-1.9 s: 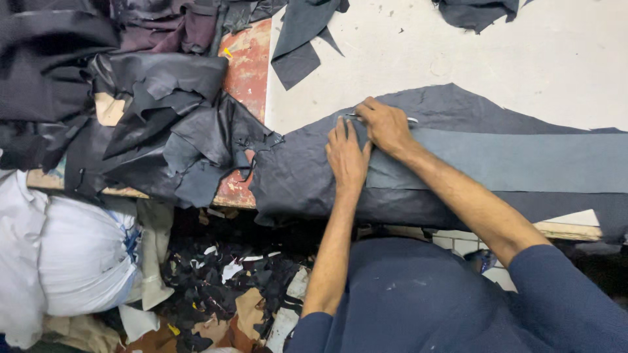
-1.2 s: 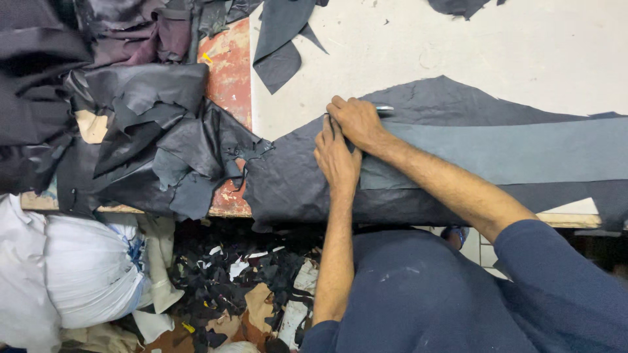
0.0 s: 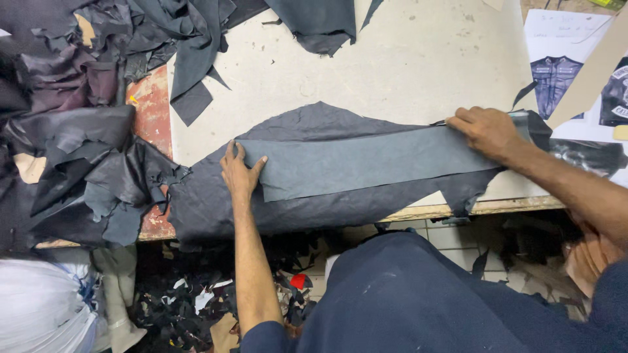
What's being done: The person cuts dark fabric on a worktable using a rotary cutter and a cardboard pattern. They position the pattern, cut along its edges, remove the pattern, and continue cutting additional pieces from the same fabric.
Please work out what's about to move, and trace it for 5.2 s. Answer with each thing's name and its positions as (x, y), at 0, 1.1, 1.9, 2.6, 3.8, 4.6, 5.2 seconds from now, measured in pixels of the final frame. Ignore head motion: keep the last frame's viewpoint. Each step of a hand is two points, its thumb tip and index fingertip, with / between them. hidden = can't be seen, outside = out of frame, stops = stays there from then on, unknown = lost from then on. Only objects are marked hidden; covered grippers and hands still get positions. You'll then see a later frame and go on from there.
teal cutter knife: (444, 123) (341, 194) (322, 196) (426, 180) outside hidden hidden
left hand: (266, 161)/(239, 145) (280, 187)/(292, 166) (274, 198)/(291, 171) (271, 201)/(288, 173) stops
right hand: (469, 135)/(452, 121) (304, 201)/(299, 195) (290, 211)/(282, 204) (390, 195)/(375, 188) (568, 175)/(554, 161) (506, 176)/(515, 156) (556, 174)/(546, 156)

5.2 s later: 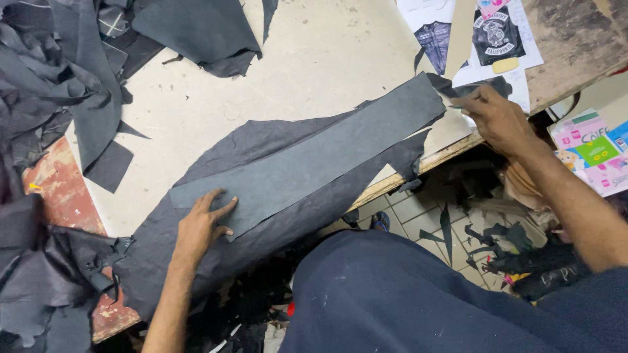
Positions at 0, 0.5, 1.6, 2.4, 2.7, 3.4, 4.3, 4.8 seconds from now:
teal cutter knife: hidden (421, 129) (273, 199) (187, 202) (227, 204) (247, 257) (196, 217) (259, 241)
left hand: (229, 235)/(237, 198) (227, 236)/(236, 201) (181, 186)/(192, 180) (198, 189)/(191, 181) (199, 192)/(192, 186) (203, 191)/(197, 181) (206, 186)/(214, 185) (200, 191)/(187, 187)
right hand: (466, 115)/(453, 103) (438, 125)/(423, 126) (284, 204)/(277, 192) (212, 201)/(199, 198) (237, 209)/(230, 200) (257, 264)/(250, 245) (209, 232)/(205, 213) (260, 235)/(264, 211)

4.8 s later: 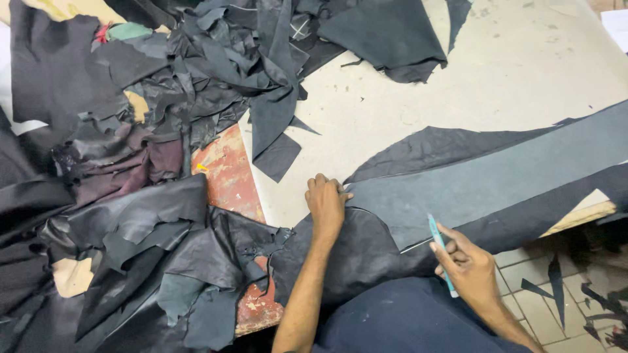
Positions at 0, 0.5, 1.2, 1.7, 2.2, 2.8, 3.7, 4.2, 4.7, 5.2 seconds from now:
teal cutter knife: (442, 255) (568, 252) outside (607, 117) (546, 140) (599, 68) stops
long grey pattern piece: (496, 179) (557, 162) (571, 155) outside outside outside hidden hidden hidden hidden
large dark fabric sheet: (363, 250) (363, 250) (363, 250) (363, 250) (363, 250) (363, 250) (374, 251) (363, 233) (413, 246) (481, 119)
triangular grey-green fabric piece: (388, 35) (388, 35) (388, 35) (388, 35) (388, 35) outside (247, 280) (137, 208) stops
left hand: (353, 194)/(341, 189) (467, 185)/(457, 181) (517, 181)/(490, 174) outside outside (359, 9)/(350, 13) (172, 293)/(175, 295) (310, 249)/(276, 233) (287, 244)/(284, 234) (388, 104)/(392, 94)
right hand: (433, 249)/(438, 224) (563, 242)/(572, 221) outside (605, 127)/(611, 119) (548, 143)/(550, 134) (559, 89)/(560, 74) (495, 182)/(485, 173) (511, 142)/(514, 134) outside outside

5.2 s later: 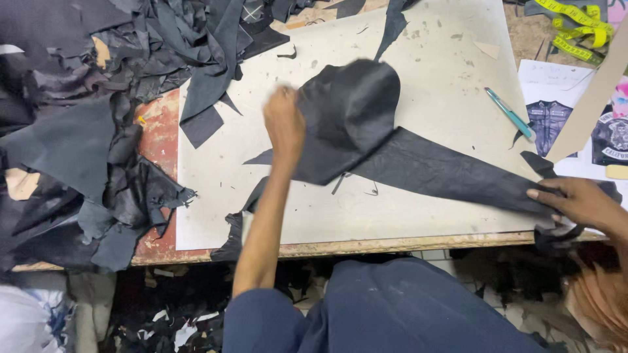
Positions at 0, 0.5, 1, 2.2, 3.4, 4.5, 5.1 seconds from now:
teal cutter knife: (510, 114) (510, 114) (510, 114) (510, 114) (478, 108) (402, 151) (399, 208)
large dark fabric sheet: (378, 137) (376, 137) (374, 136) (367, 131) (327, 148) stops
tapered dark fabric sliver: (260, 158) (267, 156) (391, 211) hidden hidden hidden hidden
left hand: (292, 103)/(298, 95) (372, 170)/(365, 161) (362, 234)/(355, 229) (248, 132)/(252, 133) (476, 224)/(461, 179) (327, 199)/(325, 138) (333, 201)/(340, 146)
right hand: (532, 194)/(540, 203) (562, 95)/(543, 111) (536, 72)/(527, 86) (582, 115)/(577, 132) (486, 119)/(492, 118) (368, 175)/(359, 171) (365, 187)/(364, 183)

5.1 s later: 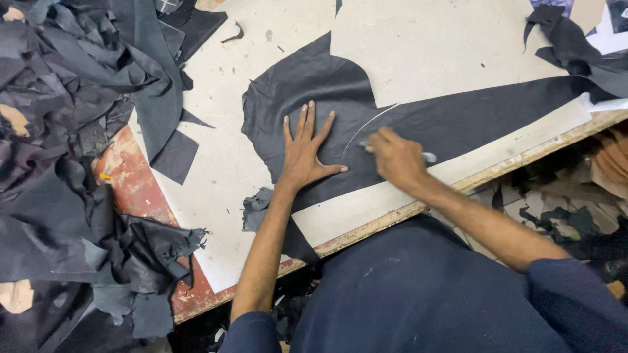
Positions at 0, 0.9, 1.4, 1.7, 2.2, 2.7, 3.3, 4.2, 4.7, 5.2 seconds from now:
teal cutter knife: (422, 156) (545, 118) outside (462, 119) (369, 132) (520, 154) (384, 111) (332, 104) (379, 111) (421, 117)
large dark fabric sheet: (329, 113) (329, 113) (329, 113) (329, 113) (329, 113) (329, 113) (292, 156) (277, 174) (267, 183) (267, 183)
dark fabric strip with curved tip: hidden (453, 125) (471, 107) (492, 93) stops
left hand: (348, 175)/(333, 114) (343, 178)/(344, 128) (312, 158)/(276, 137) (289, 164)/(266, 151) (293, 195)/(271, 195) (292, 205)/(284, 205) (255, 226)/(247, 228) (251, 145)/(232, 123) (235, 125)/(221, 129) (237, 124)/(220, 123)
right hand: (376, 147)/(373, 144) (573, 129)/(544, 117) (578, 64)/(578, 60) (413, 140)/(402, 139) (363, 178)/(353, 179) (468, 202)/(464, 195) (370, 124)/(376, 124) (339, 113)/(349, 107) (256, 119)/(256, 117) (436, 122)/(445, 119)

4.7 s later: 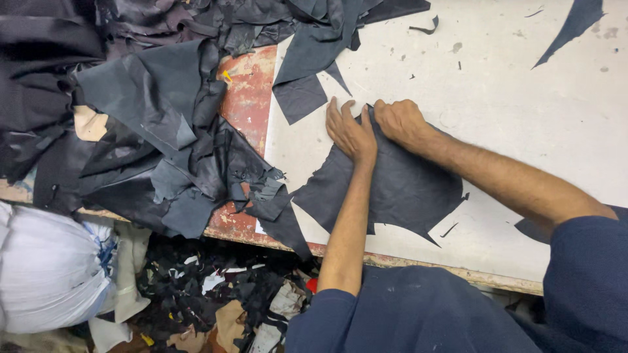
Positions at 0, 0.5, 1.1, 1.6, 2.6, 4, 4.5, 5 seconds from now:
teal cutter knife: (495, 176) (523, 204) (509, 211) (497, 216) (411, 88) (335, 184) (411, 220) (460, 188)
wedge-shaped dark fabric offcut: hidden hidden hidden hidden (439, 141) (497, 108) (471, 66) (471, 66)
left hand: (366, 107)/(351, 103) (364, 107)/(351, 97) (339, 146)/(353, 124) (334, 146)/(350, 119) (439, 181)/(408, 143) (321, 195)/(322, 150) (317, 192)/(338, 162) (407, 215)/(381, 181)
right hand: (386, 114)/(388, 112) (542, 219)/(551, 222) (343, 145)/(346, 140) (519, 227)/(517, 221) (382, 127)/(369, 118) (344, 192)/(340, 184) (427, 239)/(409, 217) (436, 227)/(426, 222)

